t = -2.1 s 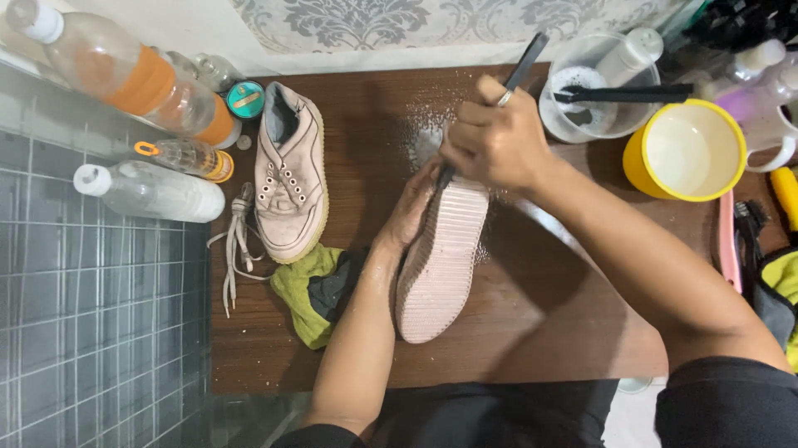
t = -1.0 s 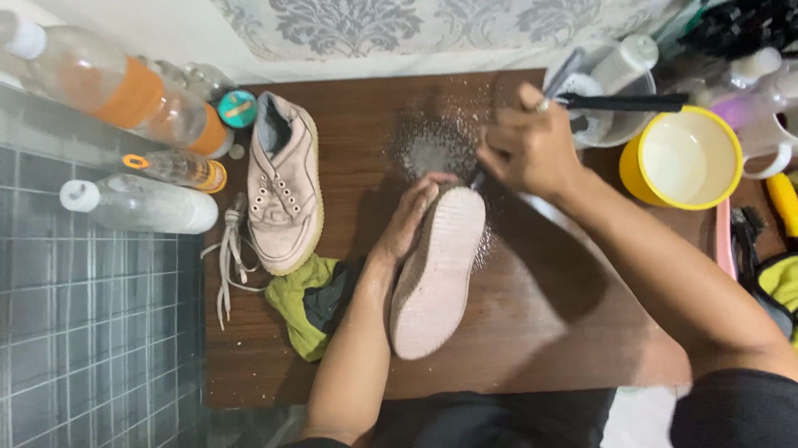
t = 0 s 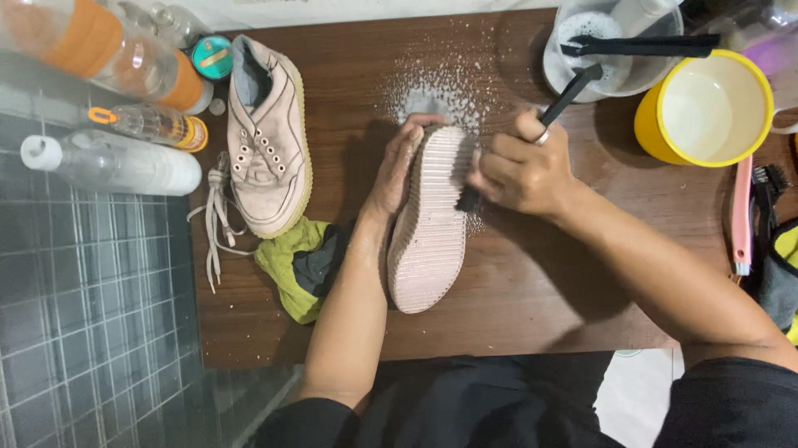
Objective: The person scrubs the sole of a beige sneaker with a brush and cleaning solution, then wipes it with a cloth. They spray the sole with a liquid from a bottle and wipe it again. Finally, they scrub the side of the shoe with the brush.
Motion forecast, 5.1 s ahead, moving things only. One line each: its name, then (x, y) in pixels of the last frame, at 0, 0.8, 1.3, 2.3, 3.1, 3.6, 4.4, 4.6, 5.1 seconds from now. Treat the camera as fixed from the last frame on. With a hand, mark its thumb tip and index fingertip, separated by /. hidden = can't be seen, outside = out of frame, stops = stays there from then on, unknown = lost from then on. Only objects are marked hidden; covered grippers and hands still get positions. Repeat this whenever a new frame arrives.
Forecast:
black scrubbing brush: (529, 137) (474, 220) (462, 202) (427, 253) (497, 263) (526, 193) (492, 125) (477, 130) (554, 91)
left hand: (419, 131)/(452, 123) (415, 130)/(448, 115) (404, 127)/(435, 120) (403, 131)/(437, 123) (400, 127)/(431, 114) (402, 134)/(438, 115) (405, 135)/(438, 122) (407, 133)/(438, 128) (384, 133)/(424, 124)
right hand: (476, 154)/(498, 175) (432, 240)/(454, 248) (410, 219)/(434, 230) (383, 265)/(403, 269) (464, 253)/(479, 276) (485, 193)/(495, 221) (443, 147)/(464, 180) (426, 164)/(447, 146) outside

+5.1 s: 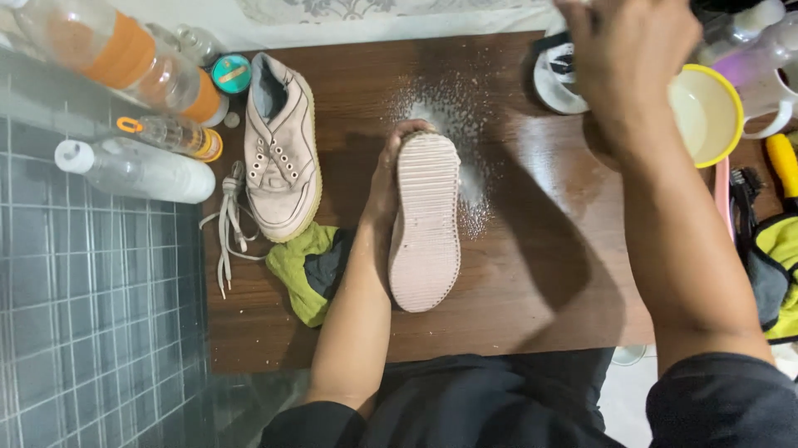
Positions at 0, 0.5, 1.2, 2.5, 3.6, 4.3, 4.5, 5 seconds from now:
beige sneaker: (425, 221) (420, 198) (426, 188) (398, 187) (429, 202) (409, 177) (418, 194) (411, 182)
black scrubbing brush: (544, 105) (609, 71) (615, 81) stops
green and grey cloth: (309, 270) (309, 270) (280, 288) (466, 330) (442, 133) (423, 204) (493, 169) (434, 253)
left hand: (392, 143)/(428, 135) (355, 126)/(384, 110) (359, 132)/(375, 108) (316, 141)/(346, 110) (392, 124)/(421, 104) (365, 121)/(397, 102) (365, 121)/(395, 101) (351, 121)/(383, 101)
right hand: (555, 2)/(599, 25) (588, 84)/(599, 74) (293, 310)/(288, 293) (482, 354)/(468, 311) (455, 153)/(449, 118) (447, 215)/(423, 196) (493, 193)/(488, 153) (450, 275)/(438, 257)

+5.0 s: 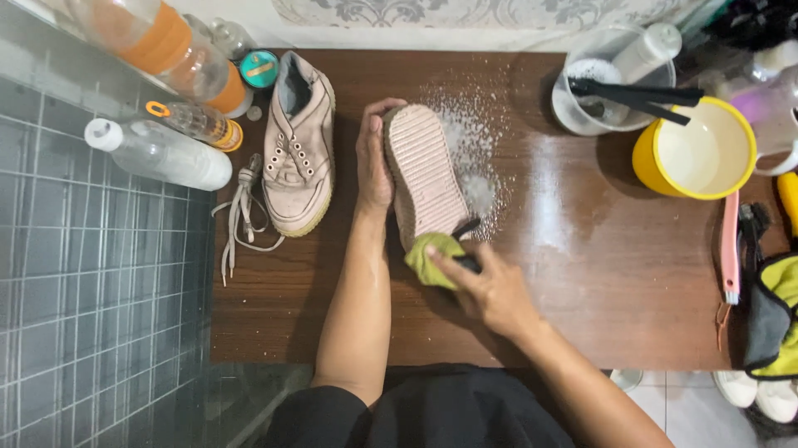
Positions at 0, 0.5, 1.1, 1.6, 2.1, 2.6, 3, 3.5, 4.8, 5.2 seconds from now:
beige sneaker: (425, 187) (425, 198) (424, 199) (410, 204) (324, 214) (334, 214) (345, 204) (348, 206) (411, 190) (407, 197)
green and grey cloth: (440, 259) (541, 239) (562, 178) (451, 166) (441, 275) (451, 97) (475, 154) (474, 162) (502, 187) (502, 187)
left hand: (373, 122)/(405, 106) (371, 122)/(403, 104) (372, 130)/(405, 110) (369, 138)/(409, 119) (275, 146)/(274, 114) (285, 140)/(290, 108) (304, 119)/(314, 102) (311, 121)/(322, 105) (359, 106)/(412, 106) (364, 116)/(396, 109)
right hand: (453, 282)/(443, 263) (507, 260)/(513, 250) (519, 203)/(520, 184) (461, 183)/(462, 138) (414, 310)/(403, 296) (437, 117)/(442, 90) (477, 180)/(472, 138) (477, 186)/(462, 162) outside outside

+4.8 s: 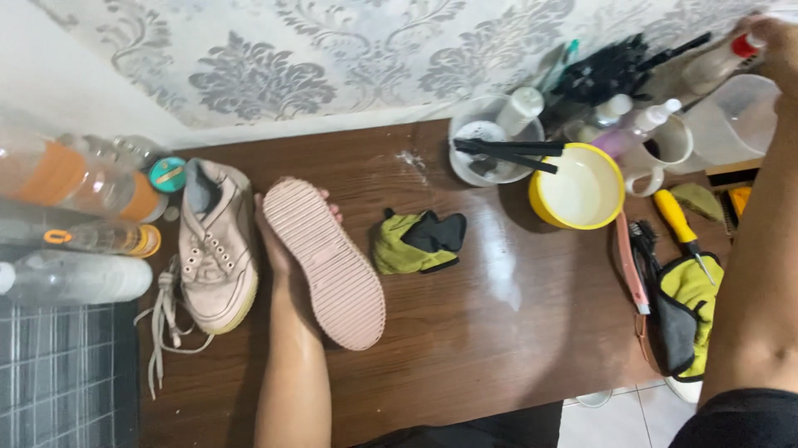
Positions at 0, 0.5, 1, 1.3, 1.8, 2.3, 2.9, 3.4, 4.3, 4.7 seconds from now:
beige sneaker: (324, 264) (324, 269) (313, 272) (328, 268) (492, 130) (656, 59) (639, 54) (623, 53) (609, 52) (616, 41)
spray bottle with red nozzle: (708, 68) (715, 62) (706, 100) (698, 133) (677, 224) (656, 262) (660, 217) (636, 215) (612, 192) (604, 184)
left hand: (256, 198)/(309, 188) (265, 204)/(296, 192) (242, 213)/(277, 188) (243, 217)/(290, 184) (504, 108)/(461, 4) outside outside outside outside outside
right hand: (757, 25)/(737, 23) (772, 4)/outside unknown

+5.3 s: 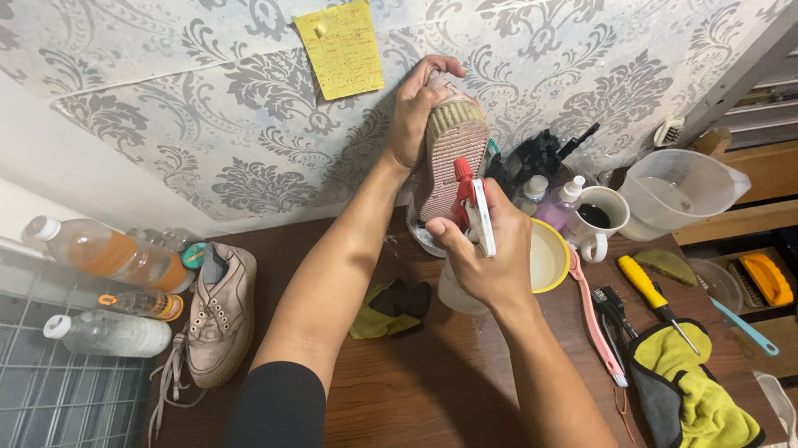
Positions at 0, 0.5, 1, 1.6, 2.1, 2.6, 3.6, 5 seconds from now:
spray bottle with red nozzle: (468, 254) (473, 261) (476, 259) (472, 265) (470, 277) (474, 302) (479, 311) (482, 292)
left hand: (444, 87)/(460, 76) (441, 86)/(459, 76) (444, 88)/(460, 76) (442, 88)/(459, 77) (442, 87)/(459, 77) (442, 85)/(459, 76) (438, 83)/(458, 74) (453, 66)/(472, 56)
right hand: (428, 217)/(464, 220) (432, 229)/(457, 211) (434, 233)/(466, 220) (430, 239)/(460, 231) (423, 264)/(462, 247) (425, 287)/(466, 272) (432, 278)/(473, 278) (441, 250)/(472, 249)

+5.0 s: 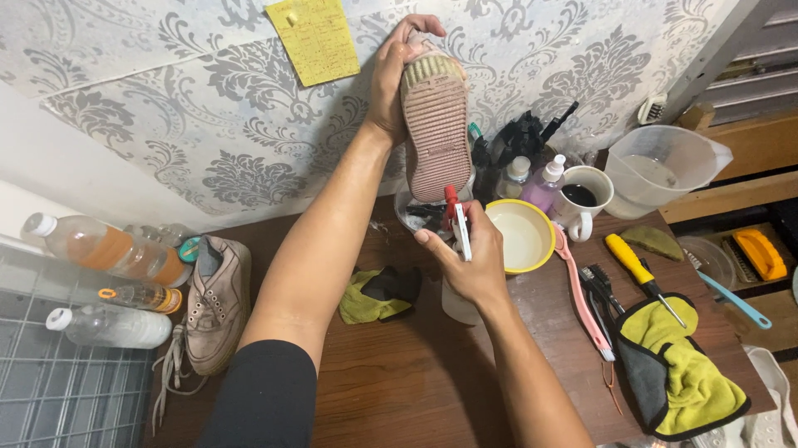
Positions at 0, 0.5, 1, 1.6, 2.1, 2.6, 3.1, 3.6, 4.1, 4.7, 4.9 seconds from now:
beige sneaker: (436, 124) (434, 115) (431, 109) (428, 108) (424, 114) stops
spray bottle with red nozzle: (461, 270) (458, 271) (458, 280) (465, 290) (465, 290) (471, 300) (468, 278) (464, 265) (470, 223) stops
left hand: (418, 47)/(437, 37) (414, 33)/(434, 23) (402, 19)/(430, 11) (406, 12)/(425, 2) (397, 8)/(425, 3) (392, 6)/(419, 2) (393, 10)/outside (395, 18)/outside (410, 35)/(437, 14) (416, 39)/(447, 16) (416, 34)/(447, 12)
right hand: (420, 231)/(451, 228) (421, 227)/(447, 228) (421, 234)/(458, 246) (421, 242)/(457, 253) (416, 245)/(455, 251) (422, 244)/(462, 260) (414, 240)/(449, 233) (403, 233)/(443, 215) (391, 168)/(445, 161) (388, 162)/(440, 153) (393, 176)/(444, 163)

